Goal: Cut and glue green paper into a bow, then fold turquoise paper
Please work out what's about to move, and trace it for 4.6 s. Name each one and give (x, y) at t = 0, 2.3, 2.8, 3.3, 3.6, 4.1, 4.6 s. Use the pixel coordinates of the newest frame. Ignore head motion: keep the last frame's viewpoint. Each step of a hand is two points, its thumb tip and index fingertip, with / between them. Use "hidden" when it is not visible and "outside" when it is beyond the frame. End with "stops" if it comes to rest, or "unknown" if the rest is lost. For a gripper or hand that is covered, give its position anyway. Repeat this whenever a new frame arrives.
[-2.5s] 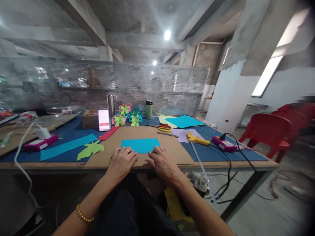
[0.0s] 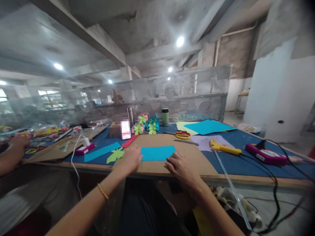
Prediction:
left hand: (141, 154)/(141, 156) (156, 155)/(153, 155) (155, 155)/(152, 155) (156, 155)/(153, 156) (156, 155)/(153, 156) (156, 155)/(153, 156) (150, 151)/(148, 138)

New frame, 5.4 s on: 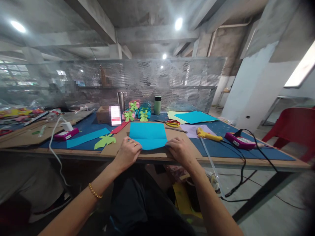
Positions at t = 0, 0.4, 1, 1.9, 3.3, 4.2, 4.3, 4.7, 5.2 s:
left hand: (140, 147)/(142, 149) (137, 144)/(139, 144) (135, 140)/(137, 136) (133, 142)/(135, 138) (134, 140)/(128, 132) (129, 139)/(130, 140) (129, 139)/(131, 140) (133, 139)/(136, 141) (146, 141)/(139, 140)
right hand: (168, 145)/(164, 146) (167, 148)/(165, 150) (164, 141)/(164, 139) (167, 142)/(168, 138) stops

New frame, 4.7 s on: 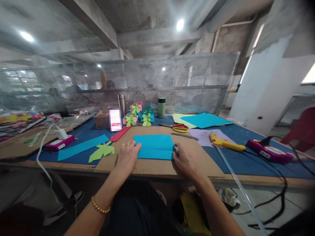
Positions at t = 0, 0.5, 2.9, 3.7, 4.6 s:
left hand: (134, 149)/(138, 151) (149, 151)/(141, 150) (139, 159)/(142, 152) (145, 158)/(157, 153) (147, 157)/(159, 151)
right hand: (175, 152)/(174, 147) (175, 153)/(174, 148) (176, 156)/(175, 152) (165, 157)/(163, 155) (158, 169)/(160, 157)

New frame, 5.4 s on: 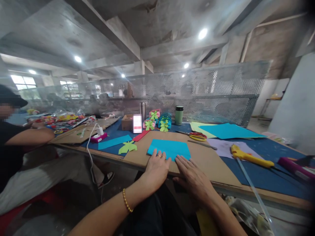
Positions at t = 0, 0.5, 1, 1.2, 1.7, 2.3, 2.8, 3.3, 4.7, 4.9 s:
left hand: (167, 166)/(170, 159) (146, 160)/(148, 158) (149, 158)/(150, 159) (161, 152)/(162, 151) (171, 166)/(167, 156) (171, 165)/(169, 156) (171, 166)/(167, 155) (158, 166)/(151, 156) (146, 155)/(142, 153) (149, 150)/(148, 149)
right hand: (178, 176)/(173, 160) (176, 176)/(173, 160) (176, 178)/(173, 160) (175, 179)/(173, 160) (180, 169)/(179, 162) (202, 182)/(199, 178) (173, 177)/(172, 163) stops

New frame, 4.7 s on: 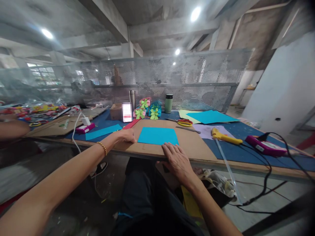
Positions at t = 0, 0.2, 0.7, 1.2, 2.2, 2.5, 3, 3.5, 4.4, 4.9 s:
left hand: (137, 141)/(134, 140) (140, 137)/(139, 135) (159, 147)/(159, 148) (158, 145)/(158, 147) (158, 145)/(159, 147) (158, 145)/(159, 147) (158, 146)/(158, 147) (164, 145)/(161, 146) (148, 144)/(146, 143) (159, 153)/(157, 141)
right hand: (163, 159)/(161, 147) (163, 159)/(161, 147) (175, 139)/(173, 138) (165, 145)/(169, 148) unknown

